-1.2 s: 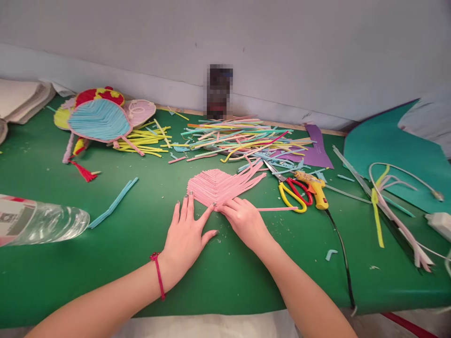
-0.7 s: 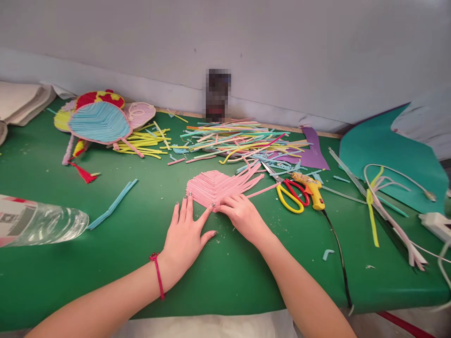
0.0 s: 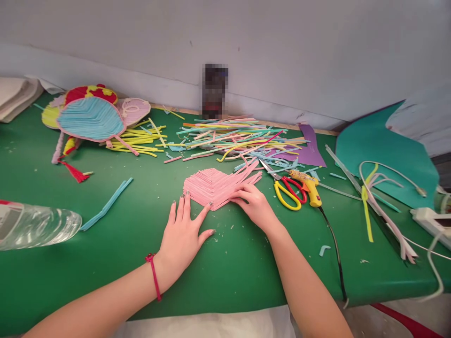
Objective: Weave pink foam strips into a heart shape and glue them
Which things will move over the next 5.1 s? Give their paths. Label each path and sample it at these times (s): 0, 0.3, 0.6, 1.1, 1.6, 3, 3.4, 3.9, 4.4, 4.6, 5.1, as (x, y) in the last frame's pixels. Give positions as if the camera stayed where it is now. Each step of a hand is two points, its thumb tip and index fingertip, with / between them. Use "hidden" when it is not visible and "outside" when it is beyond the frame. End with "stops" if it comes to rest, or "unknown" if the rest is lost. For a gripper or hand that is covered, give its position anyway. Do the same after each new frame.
pink woven heart piece: (211, 186) (211, 186) (211, 186) (212, 186) (215, 188) (212, 187) (213, 190) (220, 190) (228, 167) (225, 146) (219, 151)
bent pink strip: (222, 204) (221, 205) (221, 205) (226, 204) (251, 217) stops
yellow hot glue gun: (309, 185) (309, 185) (309, 185) (309, 185) (310, 181) (252, 174) (242, 176) (249, 173) (306, 163) (308, 163) (259, 178)
left hand: (210, 229)/(210, 203) (210, 229)/(210, 203) (211, 229)/(210, 203) (210, 228)/(208, 202) (201, 208)/(195, 186) (190, 183)/(185, 178) (194, 177)/(188, 181) (216, 183)/(212, 185) (214, 162)/(215, 169) (214, 150)/(215, 155) (217, 161)/(221, 159)
right hand: (231, 198)/(228, 200) (231, 197)/(228, 200) (231, 197)/(228, 198) (250, 185)/(249, 187) (307, 184)/(314, 189) (252, 180)/(260, 177) (241, 177)/(245, 182) (247, 177)/(248, 181) (282, 172)/(296, 176) (282, 171)/(298, 177) (243, 192)/(264, 185)

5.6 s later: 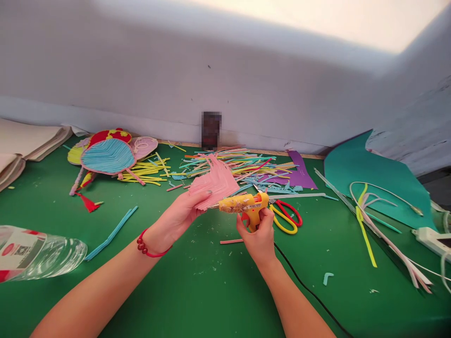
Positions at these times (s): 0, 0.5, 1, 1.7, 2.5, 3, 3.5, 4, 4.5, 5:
yellow hot glue gun: (247, 205) (250, 205) (252, 204) (257, 202) (264, 198) (270, 196) (276, 195) stops
left hand: (213, 192)/(217, 189) (212, 190)/(214, 192) (212, 190)/(215, 189) (211, 189)/(215, 188) (211, 188)/(213, 189) (209, 189)/(214, 184) (209, 188)/(211, 187) (210, 188)/(213, 185) (209, 189)/(213, 182) (207, 189)/(207, 186)
right hand: (238, 217)/(253, 210) (240, 216)/(255, 211) (242, 216)/(257, 211) (246, 213)/(262, 209) (253, 210)/(269, 207) (258, 208)/(274, 205) (263, 206)/(279, 205) (265, 205)/(281, 204) stops

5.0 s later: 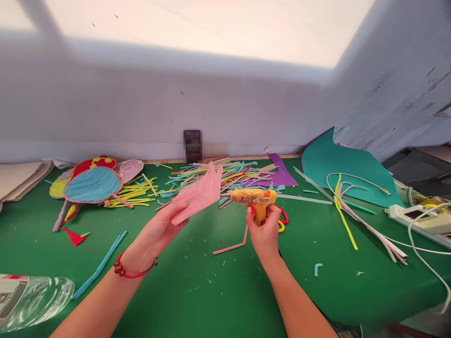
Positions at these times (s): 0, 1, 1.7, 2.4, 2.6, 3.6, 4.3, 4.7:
pink woven heart piece: (200, 192) (201, 195) (204, 196) (205, 198) (207, 198) (212, 202) (217, 221) (216, 216)
yellow hot glue gun: (256, 198) (256, 196) (257, 194) (259, 192) (259, 192) (279, 191) (276, 199) (282, 204)
left hand: (189, 203)/(190, 200) (192, 206)/(191, 202) (193, 208)/(192, 205) (195, 210)/(194, 205) (196, 210)/(195, 207) (202, 215)/(203, 213) (207, 227)/(211, 224) (203, 224)/(210, 219)
right hand: (247, 210)/(261, 207) (250, 208)/(260, 206) (252, 206)/(261, 203) (254, 204)/(263, 202) (255, 204)/(263, 201) (271, 200)/(282, 198) (277, 204)/(278, 203) (260, 213)/(260, 213)

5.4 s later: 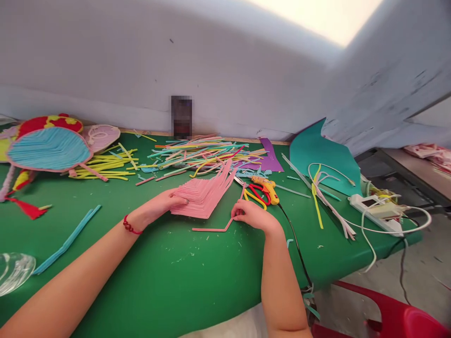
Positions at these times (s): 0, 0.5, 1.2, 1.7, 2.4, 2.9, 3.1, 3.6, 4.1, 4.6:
pink woven heart piece: (202, 196) (202, 199) (201, 202) (200, 202) (196, 204) stops
bent pink strip: (228, 226) (212, 239) (210, 219) (211, 220) (209, 221) (201, 219) (200, 220) (202, 218) stops
left hand: (190, 202)/(197, 195) (190, 205)/(196, 195) (187, 196)/(191, 194) (189, 199)/(192, 192) (180, 190)/(185, 180) (194, 258)/(199, 239) (197, 265)/(198, 238) (198, 264)/(195, 235) unknown
right hand: (236, 218)/(233, 220) (224, 226)/(221, 235) (223, 213)/(220, 219) (224, 216)/(220, 223) (221, 218)/(216, 222) (217, 219)/(211, 223) (218, 219)/(213, 222) (218, 216)/(213, 220) stops

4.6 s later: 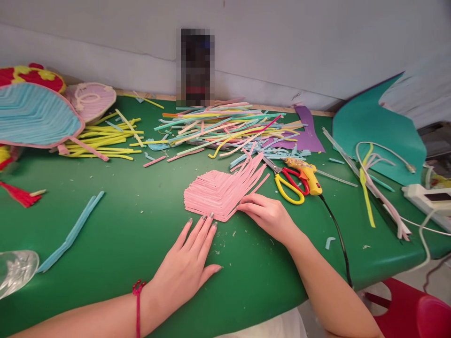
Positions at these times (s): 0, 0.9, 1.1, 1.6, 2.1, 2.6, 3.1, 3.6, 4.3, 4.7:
left hand: (222, 262)/(216, 228) (191, 210)/(196, 208) (191, 211)/(196, 208) (191, 210)/(197, 208) (192, 211)/(197, 208) (192, 211)/(196, 207) (192, 211)/(196, 207) (204, 228)/(212, 215) (224, 253)/(224, 223) (224, 251)/(224, 223)
right hand: (246, 208)/(238, 211) (245, 208)/(237, 210) (244, 208)/(236, 210) (256, 195)/(249, 195) (251, 198)/(244, 198) (247, 197)/(243, 199) stops

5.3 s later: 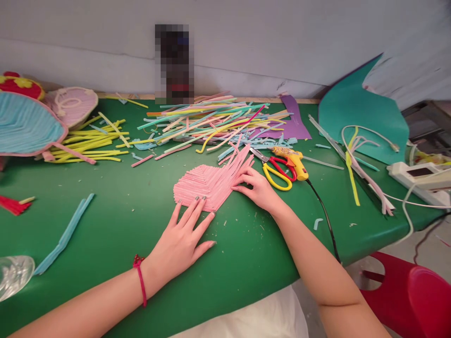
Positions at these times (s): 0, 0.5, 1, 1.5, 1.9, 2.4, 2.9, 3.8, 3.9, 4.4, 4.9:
left hand: (214, 239)/(214, 214) (178, 205)/(180, 200) (174, 202)/(176, 200) (171, 206)/(174, 202) (167, 207)/(175, 202) (167, 207)/(176, 204) (169, 206)/(175, 204) (170, 206)/(176, 204) (170, 206)/(176, 204) (171, 205)/(175, 205) (173, 204)/(175, 200)

